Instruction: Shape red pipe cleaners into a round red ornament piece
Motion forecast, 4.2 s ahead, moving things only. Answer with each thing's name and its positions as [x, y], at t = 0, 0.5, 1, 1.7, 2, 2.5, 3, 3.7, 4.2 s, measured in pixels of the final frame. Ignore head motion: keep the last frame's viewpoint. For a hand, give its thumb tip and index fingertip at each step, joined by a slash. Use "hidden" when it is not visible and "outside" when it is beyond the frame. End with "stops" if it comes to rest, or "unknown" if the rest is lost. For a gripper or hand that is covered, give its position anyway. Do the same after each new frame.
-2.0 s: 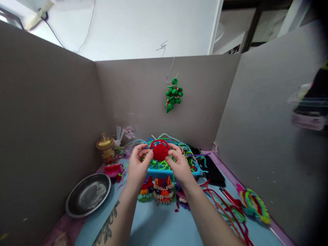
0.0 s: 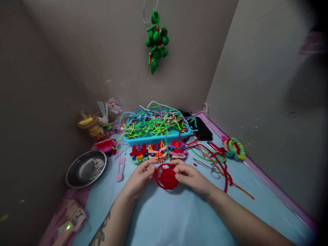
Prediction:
round red pipe-cleaner ornament: [167, 176] [165, 184] [161, 184] [161, 184] [161, 184] [161, 184] [165, 185] [158, 180] [162, 171]
long red pipe cleaner: [221, 167] [221, 167] [225, 184] [215, 174] [192, 168] [203, 174] [203, 176] [201, 183] [202, 183]
left hand: [156, 167]/[158, 162] [160, 170]/[161, 167] [154, 166]/[155, 162] [156, 169]/[157, 164] [159, 171]/[159, 165] [165, 176]/[168, 175] [164, 177]/[165, 176] [150, 181]/[159, 161] [152, 171]/[152, 158]
right hand: [174, 176]/[176, 182] [170, 184]/[170, 188] [208, 146]/[204, 145] [207, 147]/[200, 148] [182, 164]/[175, 160] [175, 171]/[168, 170] [174, 174]/[169, 176] [171, 185]/[169, 192] [170, 179]/[167, 184]

